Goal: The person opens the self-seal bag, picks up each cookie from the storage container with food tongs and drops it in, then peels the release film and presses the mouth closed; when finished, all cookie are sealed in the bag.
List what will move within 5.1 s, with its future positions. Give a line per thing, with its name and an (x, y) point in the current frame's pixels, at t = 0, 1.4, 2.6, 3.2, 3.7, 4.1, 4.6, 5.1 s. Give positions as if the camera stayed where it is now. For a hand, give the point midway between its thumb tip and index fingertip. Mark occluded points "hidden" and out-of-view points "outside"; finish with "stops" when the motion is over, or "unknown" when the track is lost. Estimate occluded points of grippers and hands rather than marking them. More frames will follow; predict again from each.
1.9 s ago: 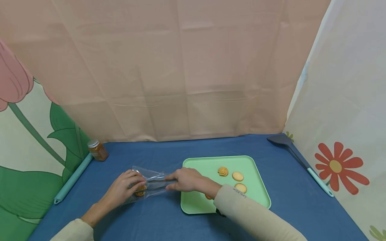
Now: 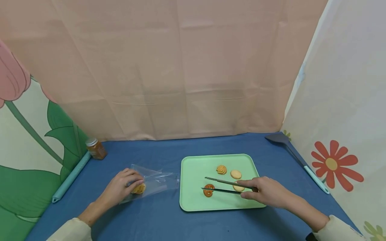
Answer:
metal food tongs: (230, 187) (233, 192) (234, 190) (235, 190) (234, 189) (231, 188) (223, 186) (212, 184)
brown pretzel-shaped cookie: (209, 191) (209, 191) (209, 188) (210, 188) (209, 187) (205, 185) (197, 183) (186, 182)
right hand: (235, 189) (238, 194) (239, 192) (239, 192) (239, 191) (235, 190) (229, 189) (218, 186)

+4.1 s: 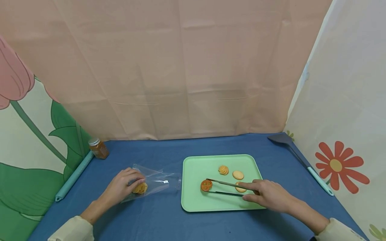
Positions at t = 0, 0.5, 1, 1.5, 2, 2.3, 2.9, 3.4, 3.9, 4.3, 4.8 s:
metal food tongs: (232, 189) (225, 187) (214, 185) (205, 182) (198, 183) (191, 185) (175, 184) (169, 182) (165, 180) (164, 179) (163, 179)
brown pretzel-shaped cookie: (206, 185) (198, 184) (188, 182) (180, 180) (174, 182) (167, 184) (153, 184) (147, 181) (147, 176) stops
right hand: (237, 191) (230, 190) (219, 187) (210, 184) (203, 186) (196, 186) (180, 186) (173, 185) (169, 182) (168, 181) (166, 180)

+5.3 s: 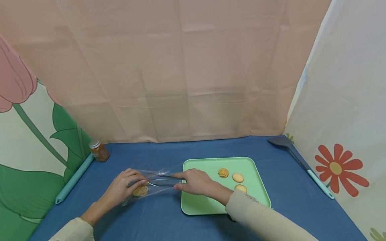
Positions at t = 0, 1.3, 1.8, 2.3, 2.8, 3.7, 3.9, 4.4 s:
metal food tongs: (166, 181) (227, 180) (241, 179) (249, 175) (250, 177) (246, 179) stops
right hand: (170, 182) (231, 183) (246, 183) (253, 180) (255, 182) (251, 182) stops

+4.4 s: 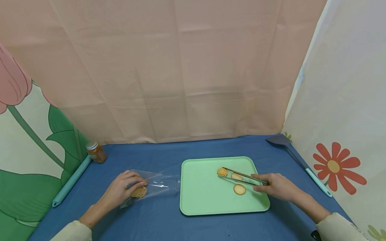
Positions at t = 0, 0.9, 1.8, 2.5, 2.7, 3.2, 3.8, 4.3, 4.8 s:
metal food tongs: (244, 179) (243, 179) (231, 182) (214, 185) (211, 185) (204, 186) (191, 187) (178, 186) (169, 184)
swirled butter cookie: (222, 172) (221, 172) (207, 178) (190, 181) (186, 182) (181, 184) (168, 187) (155, 186) (147, 185)
right hand: (249, 182) (248, 182) (236, 186) (220, 187) (216, 188) (210, 189) (196, 189) (183, 188) (173, 186)

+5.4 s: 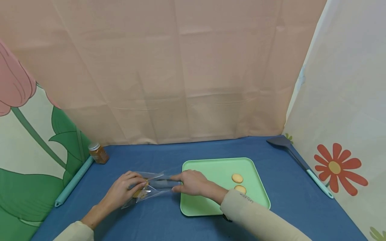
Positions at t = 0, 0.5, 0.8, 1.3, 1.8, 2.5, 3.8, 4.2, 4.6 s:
metal food tongs: (163, 184) (160, 186) (160, 185) (164, 184) (180, 186) (218, 181) (261, 185) stops
right hand: (168, 185) (164, 187) (163, 186) (168, 186) (187, 188) (224, 186) (265, 190) stops

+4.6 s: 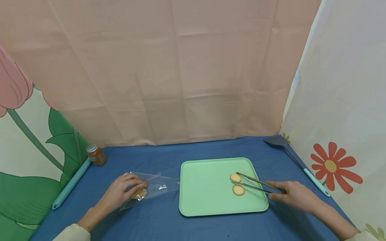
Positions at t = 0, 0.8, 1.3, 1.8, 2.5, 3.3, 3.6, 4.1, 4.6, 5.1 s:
metal food tongs: (259, 185) (258, 184) (254, 182) (247, 182) (229, 184) (208, 184) (203, 183) (198, 186) (187, 185) (176, 184)
pale oval cookie: (235, 177) (235, 176) (231, 174) (223, 175) (203, 179) (184, 182) (180, 182) (175, 185) (164, 185) (154, 185)
right hand: (264, 191) (264, 190) (259, 187) (253, 187) (234, 187) (214, 186) (209, 186) (204, 188) (193, 187) (181, 187)

